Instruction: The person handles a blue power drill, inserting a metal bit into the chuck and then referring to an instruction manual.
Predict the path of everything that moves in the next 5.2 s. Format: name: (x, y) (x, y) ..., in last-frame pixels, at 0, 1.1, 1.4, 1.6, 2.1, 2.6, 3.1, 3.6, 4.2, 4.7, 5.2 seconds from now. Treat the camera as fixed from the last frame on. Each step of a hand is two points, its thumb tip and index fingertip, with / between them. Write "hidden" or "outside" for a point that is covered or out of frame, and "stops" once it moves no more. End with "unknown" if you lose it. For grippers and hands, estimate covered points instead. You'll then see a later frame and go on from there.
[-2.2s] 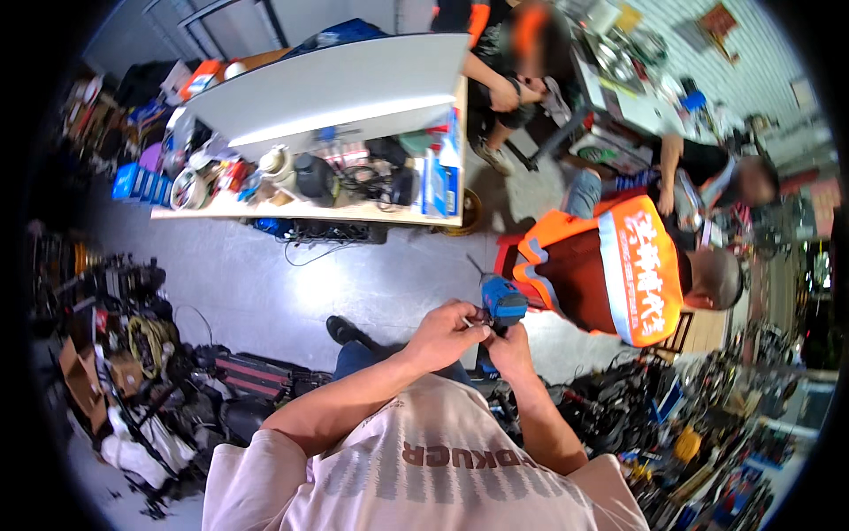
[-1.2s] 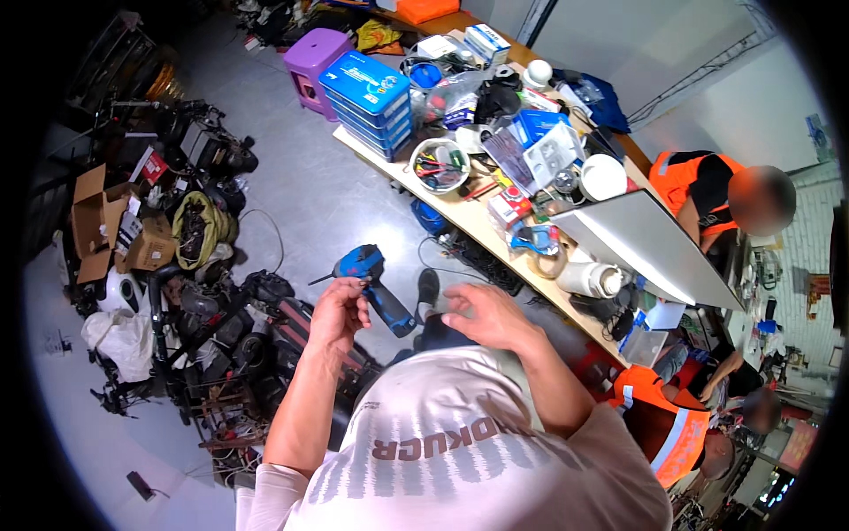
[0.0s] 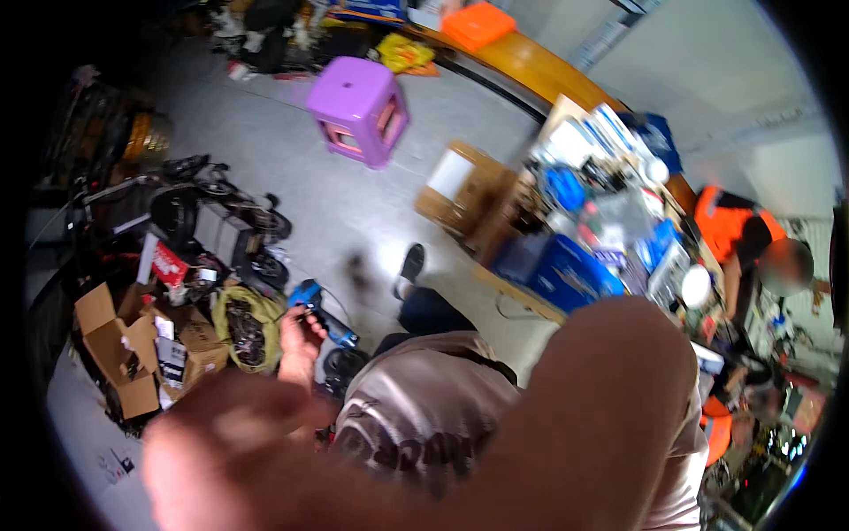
blue cordless power drill: (314, 305) (535, 122) (588, 202) (567, 188) (609, 78) (577, 64) (604, 94) (602, 111) hidden hidden hidden
white instruction manual booklet: hidden (647, 150) (647, 150) (647, 150) (651, 152) (642, 158) (651, 137) (663, 135) (643, 114) (643, 91) (642, 88)
small white paper leaflet: hidden hidden hidden hidden hidden hidden (660, 156) (654, 150) (647, 144) stops
left hand: (300, 307)/(302, 315) (474, 21)/(469, 31) (557, 38)/(545, 39) (596, 84)/(593, 82) (620, 142)/(635, 147) (624, 147)/(636, 156) (662, 134)/(658, 142) (652, 122)/(649, 128) (624, 103)/(629, 112) (625, 80)/(611, 111) (643, 92)/(622, 121)
right hand: outside/(296, 528) (477, 99)/(507, 96) (538, 139)/(566, 150) (538, 136)/(555, 145) (601, 57)/(593, 64) (583, 63)/(587, 76) (593, 87)/(597, 98) (594, 92)/(590, 99) (620, 119)/(619, 120) (619, 89)/(611, 90) (622, 77)/(614, 84)

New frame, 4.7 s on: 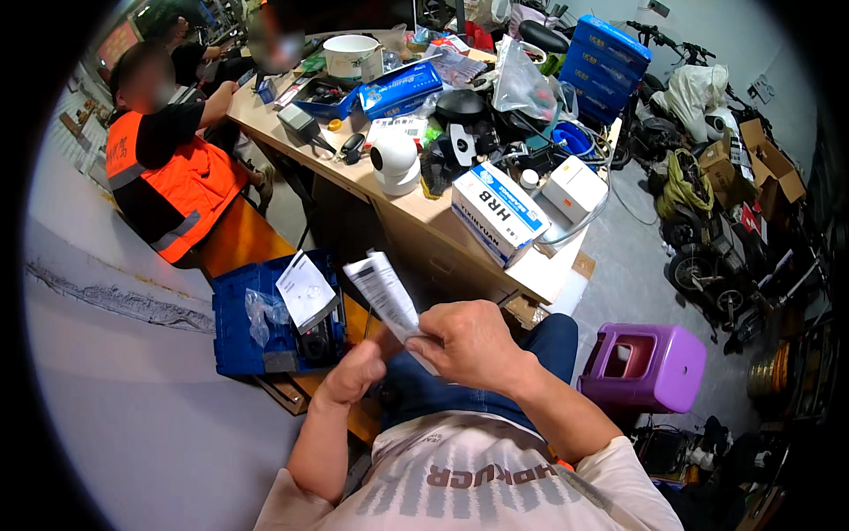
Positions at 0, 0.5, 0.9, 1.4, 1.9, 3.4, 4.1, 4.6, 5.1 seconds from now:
white instruction manual booklet: (389, 303) (386, 313) (378, 307) (379, 306) (387, 308) (396, 324) (404, 328) stops
left hand: (386, 370)/(412, 315) (358, 327)/(412, 276) (332, 317)/(410, 268) (335, 312)/(412, 270) (339, 314)/(392, 278) (308, 328)/(353, 295) stops
right hand: (412, 344)/(435, 339) (396, 377)/(414, 360) (374, 382)/(408, 362) (371, 369)/(396, 353) (447, 326)/(457, 331) (508, 322)/(511, 330) stops

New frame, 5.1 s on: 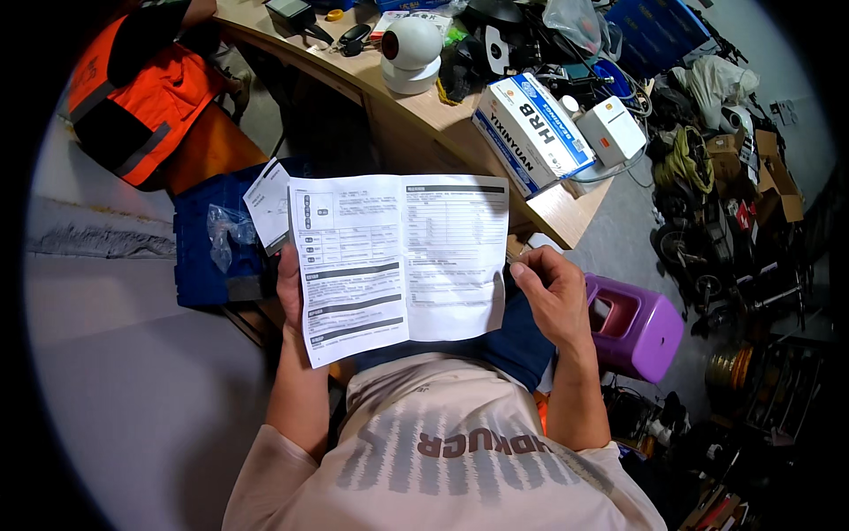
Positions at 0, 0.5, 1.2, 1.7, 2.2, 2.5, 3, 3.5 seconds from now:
right hand: (518, 266)/(522, 271) (522, 270)/(523, 272) (521, 267)/(523, 270) (518, 264)/(520, 267) (498, 261)/(505, 258) (488, 265)/(508, 275) stops

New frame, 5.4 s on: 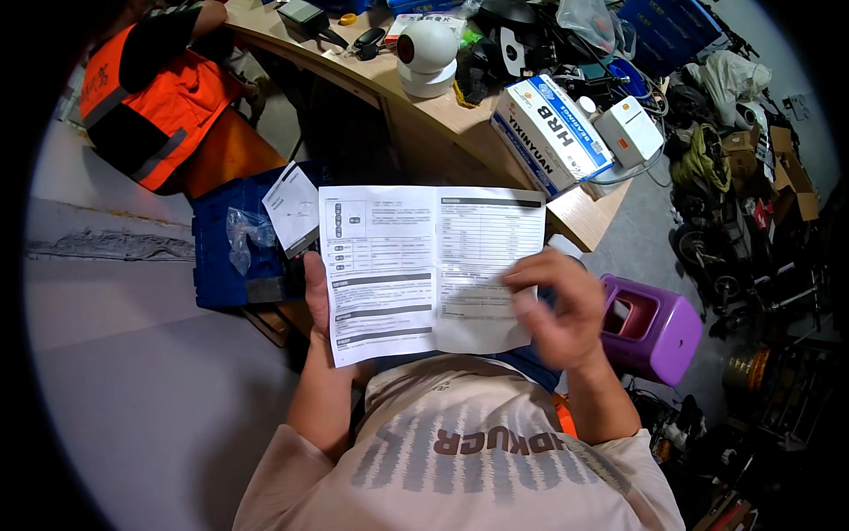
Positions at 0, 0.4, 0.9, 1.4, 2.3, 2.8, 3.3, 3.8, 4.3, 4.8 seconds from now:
white instruction manual booklet: (432, 272) (424, 272) (426, 274) (431, 273) (417, 263) (417, 259) (419, 258) (420, 257) (421, 258) hidden
left hand: (296, 257)/(365, 216) (286, 264)/(350, 224) (288, 263)/(351, 227) (293, 262)/(363, 229) (292, 273)/(358, 232) (295, 267)/(360, 225) (290, 268)/(359, 222) (289, 266)/(357, 220) (283, 270)/(355, 219) unknown
right hand: (517, 300)/(514, 280) (664, 206)/(638, 225) (649, 202)/(625, 224) (645, 205)/(626, 225) (650, 197)/(635, 213) stops

